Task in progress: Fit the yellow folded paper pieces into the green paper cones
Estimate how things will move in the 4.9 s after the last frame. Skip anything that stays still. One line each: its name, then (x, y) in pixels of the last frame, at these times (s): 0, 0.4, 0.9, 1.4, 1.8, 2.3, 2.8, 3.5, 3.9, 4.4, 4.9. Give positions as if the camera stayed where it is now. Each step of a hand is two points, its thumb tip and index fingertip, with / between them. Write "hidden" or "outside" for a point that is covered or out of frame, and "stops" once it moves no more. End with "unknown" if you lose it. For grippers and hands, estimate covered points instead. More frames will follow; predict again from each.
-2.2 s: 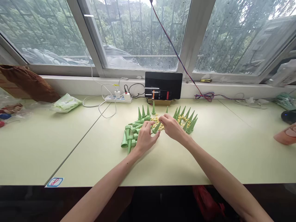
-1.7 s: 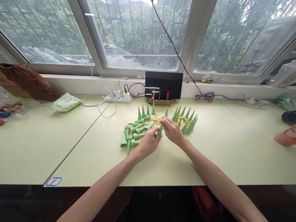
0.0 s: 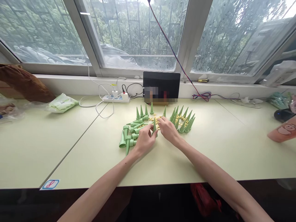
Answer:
green cone: (152, 109) (152, 109) (152, 109) (152, 109) (152, 109) (152, 109) (152, 109) (152, 109) (150, 109) (152, 117) (152, 117)
pile of small yellow pieces: (156, 121) (152, 121) (153, 121) (155, 122) (156, 122) (160, 125) (160, 127) stops
right hand: (160, 123)/(157, 124) (155, 119)/(153, 119) (155, 125)/(153, 124) unknown

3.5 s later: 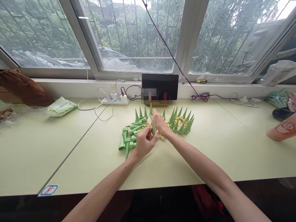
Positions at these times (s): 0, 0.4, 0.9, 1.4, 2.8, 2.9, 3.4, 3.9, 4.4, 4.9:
green cone: (154, 128) (154, 129) (153, 128) (151, 128) (147, 125) (147, 125) (148, 124) (147, 123) (147, 123) (150, 124)
green cone: (151, 110) (149, 111) (151, 119) stops
left hand: (158, 132)/(155, 135) (157, 133)/(155, 135) (157, 132)/(154, 135) (155, 131)/(153, 133) (152, 127)/(150, 129) (152, 127)/(151, 129) (153, 127)/(151, 130) (153, 127)/(152, 127) (153, 126)/(152, 124) (154, 128)/(154, 125)
right hand: (151, 116)/(151, 113) (151, 117)/(148, 112) (152, 123)/(149, 120) (159, 127)/(154, 126) (156, 132)/(156, 132) (156, 132)/(156, 132) (158, 128)/(158, 131) (162, 130)/(161, 131) (160, 132)/(159, 133) (159, 133)/(158, 134)

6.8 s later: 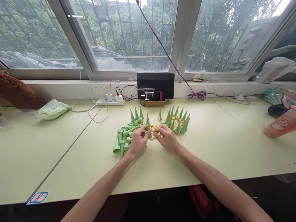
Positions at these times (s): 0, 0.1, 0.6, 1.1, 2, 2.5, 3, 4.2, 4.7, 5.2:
green cone: (149, 129) (149, 129) (150, 128) (152, 130) (153, 132) (153, 132) (152, 134) (154, 132) (150, 134) (149, 137)
small yellow piece: (153, 133) (153, 133) (154, 134) (154, 135) (156, 137) (156, 137) (156, 139) (159, 136) (157, 138) (156, 139)
left hand: (152, 130)/(152, 128) (152, 130)/(153, 129) (152, 131)/(152, 130) (154, 132)/(154, 135) (155, 135)/(157, 134) (154, 134)/(156, 133) (155, 133)/(155, 137) (155, 134)/(157, 130) (151, 127)/(150, 132) (153, 130)/(154, 136)
right hand: (155, 134)/(154, 134) (155, 134)/(154, 135) (155, 135)/(155, 138) (155, 137)/(156, 139) (154, 138)/(160, 139) (155, 135)/(160, 137) (155, 136)/(160, 139) (158, 131)/(161, 136) (155, 134)/(161, 140) (155, 136)/(161, 142)

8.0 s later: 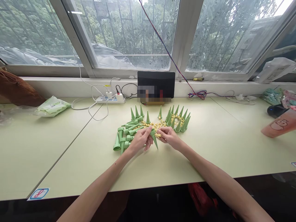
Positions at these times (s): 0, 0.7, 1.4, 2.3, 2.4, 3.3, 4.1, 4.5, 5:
green cone: (154, 138) (154, 132) (152, 133) (155, 128) (155, 128) (151, 134) (150, 137) (154, 132) (154, 132)
left hand: (154, 127)/(152, 137) (155, 129)/(157, 132) (153, 128)/(157, 130) (156, 133)/(157, 125) (156, 133)/(157, 125) (150, 124)/(144, 139) (154, 129)/(151, 140) (156, 131)/(153, 138) (157, 133)/(151, 138)

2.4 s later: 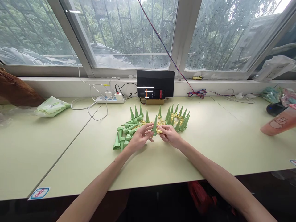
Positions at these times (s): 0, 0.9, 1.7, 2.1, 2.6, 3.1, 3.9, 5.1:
green cone: (155, 128) (151, 133) (149, 136) (153, 131) (154, 131) (154, 131) (151, 132) (155, 130)
left hand: (155, 132)/(157, 124) (149, 124)/(144, 138) (153, 128)/(151, 139) (155, 130)/(153, 138) (156, 132)/(150, 137) (156, 133)/(151, 137) (150, 124)/(151, 141) (154, 133)/(157, 132)

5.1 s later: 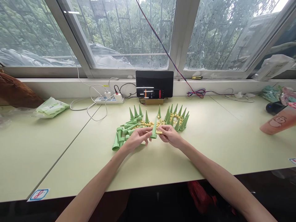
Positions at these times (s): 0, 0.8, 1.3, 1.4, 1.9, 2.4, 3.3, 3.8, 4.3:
green cone: (154, 130) (154, 128) (150, 134) (150, 134) (150, 134) (152, 136) (153, 132) stops
left hand: (153, 133)/(157, 132) (154, 133)/(155, 129) (150, 125)/(148, 141) (152, 126)/(148, 141) (153, 128)/(150, 140) (154, 132)/(154, 136) (156, 133)/(153, 133) (145, 122)/(148, 135) (150, 124)/(150, 143)

